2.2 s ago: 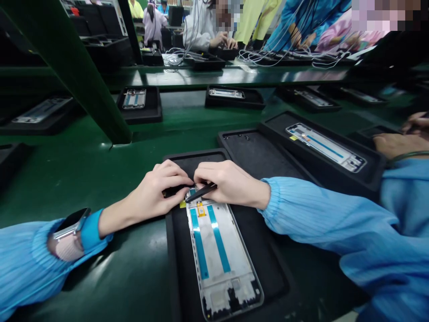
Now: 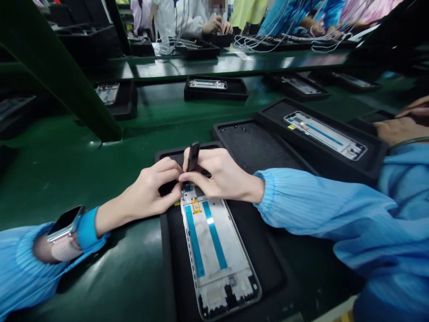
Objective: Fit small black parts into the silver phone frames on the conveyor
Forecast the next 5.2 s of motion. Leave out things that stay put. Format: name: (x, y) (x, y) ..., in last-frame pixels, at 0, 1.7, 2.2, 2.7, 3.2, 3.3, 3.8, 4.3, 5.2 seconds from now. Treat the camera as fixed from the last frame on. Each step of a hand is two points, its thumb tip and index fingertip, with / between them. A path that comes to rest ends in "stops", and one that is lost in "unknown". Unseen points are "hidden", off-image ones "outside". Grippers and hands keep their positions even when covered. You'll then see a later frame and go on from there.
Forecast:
black tweezers: (192, 161) hidden hidden hidden (255, 112) (252, 112) (241, 120) (243, 119) (196, 152)
black tray with silver phone frame: (218, 237) (162, 119) (162, 111) (158, 86) stops
black tray with silver phone frame: (214, 87) (197, 84) (204, 50) (201, 125) (198, 219) (199, 218) (202, 225) (206, 229) (212, 234)
left hand: (181, 182)/(186, 185) (164, 157)/(166, 153) (162, 137)/(163, 133) (135, 117)/(142, 111) (152, 153)/(158, 149) (152, 154)/(158, 149) (155, 157)/(161, 151) (158, 158)/(164, 153) (183, 166)/(183, 170)
right hand: (180, 174)/(187, 177) (204, 100)/(205, 91) (227, 70)/(228, 60) unknown

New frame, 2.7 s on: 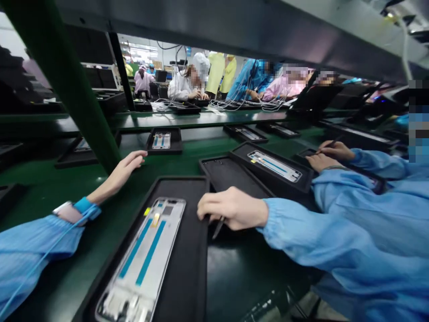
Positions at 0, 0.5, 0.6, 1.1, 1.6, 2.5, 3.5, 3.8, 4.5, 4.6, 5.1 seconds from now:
black tweezers: hidden (230, 153) (228, 153) (221, 158) (223, 158) (190, 181) (185, 188) (185, 191) (180, 206) (180, 206) (183, 186)
black tray with silver phone frame: (193, 162) (192, 240) (193, 239) (196, 245) (200, 246) (204, 245) stops
left hand: (144, 157)/(148, 152) (154, 184)/(158, 180) (154, 185)/(159, 181) (157, 187)/(161, 182) (159, 187)/(164, 184) (180, 193)/(179, 196) (166, 205)/(171, 201) (169, 205)/(173, 206) stops

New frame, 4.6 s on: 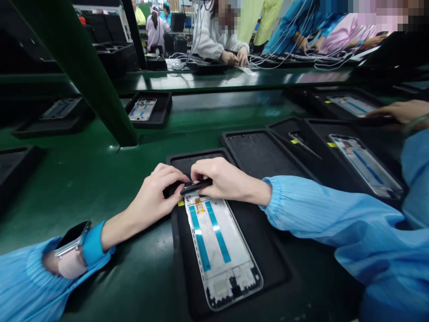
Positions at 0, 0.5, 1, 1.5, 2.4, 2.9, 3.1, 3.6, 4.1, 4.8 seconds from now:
black tweezers: (196, 187) (200, 164) (200, 163) (216, 143) (203, 157) (216, 155) (208, 151) (204, 158) (209, 153) (204, 158)
right hand: (197, 187)/(197, 186) (199, 180)/(196, 183) (199, 181)/(197, 183) (198, 143)/(199, 165) (191, 164)/(194, 174) (196, 154)/(198, 161) (191, 167)/(197, 163) (191, 172)/(195, 172) (195, 165)/(201, 167) (192, 171)/(196, 173)

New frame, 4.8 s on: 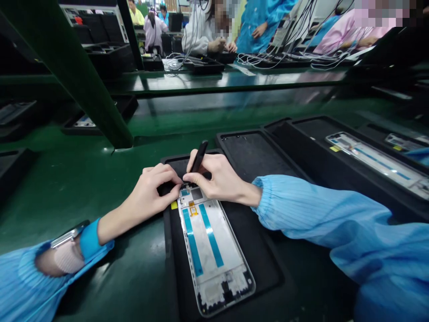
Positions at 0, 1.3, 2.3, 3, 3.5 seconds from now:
black tweezers: (197, 161) (305, 131) (262, 179) (266, 173) (279, 172)
black tray with silver phone frame: (217, 240) hidden (159, 108) stops
right hand: (185, 174)/(190, 176) (302, 117)/(285, 141) (267, 193)/(262, 192) (267, 186)/(264, 184) (265, 184)/(263, 182)

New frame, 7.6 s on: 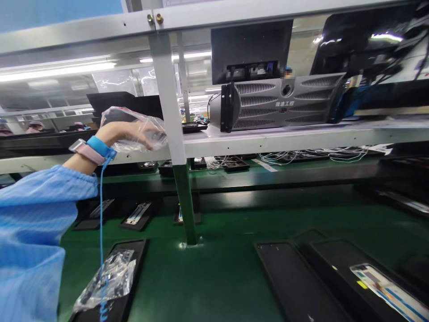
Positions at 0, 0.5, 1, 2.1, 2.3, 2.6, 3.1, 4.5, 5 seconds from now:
black tweezers: hidden hidden (272, 253) (252, 251) (252, 255) (259, 253) (268, 245) hidden (331, 241)
small clear bag of black parts: hidden hidden hidden (238, 267) (239, 269) (245, 273) (241, 256) hidden (291, 252)

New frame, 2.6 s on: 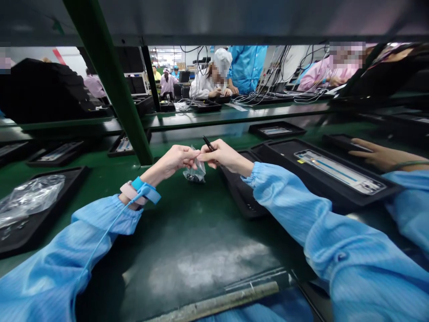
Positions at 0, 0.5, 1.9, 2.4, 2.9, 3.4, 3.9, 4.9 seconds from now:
black tweezers: (209, 145) (221, 143) hidden (278, 131) (287, 131) (298, 127) (297, 133) (305, 133)
small clear bag of black parts: (194, 167) (189, 150) hidden (242, 152) (246, 148) (253, 144) (255, 144) (273, 134)
left hand: (201, 154)/(196, 160) (189, 138)/(184, 141) (230, 143)/(229, 144) (254, 129)/(252, 130) (256, 135)/(253, 134) (255, 130)/(252, 128) (256, 128)/(255, 127) (268, 134)/(265, 137)
right hand: (198, 158)/(202, 163) (204, 141)/(205, 151) unknown

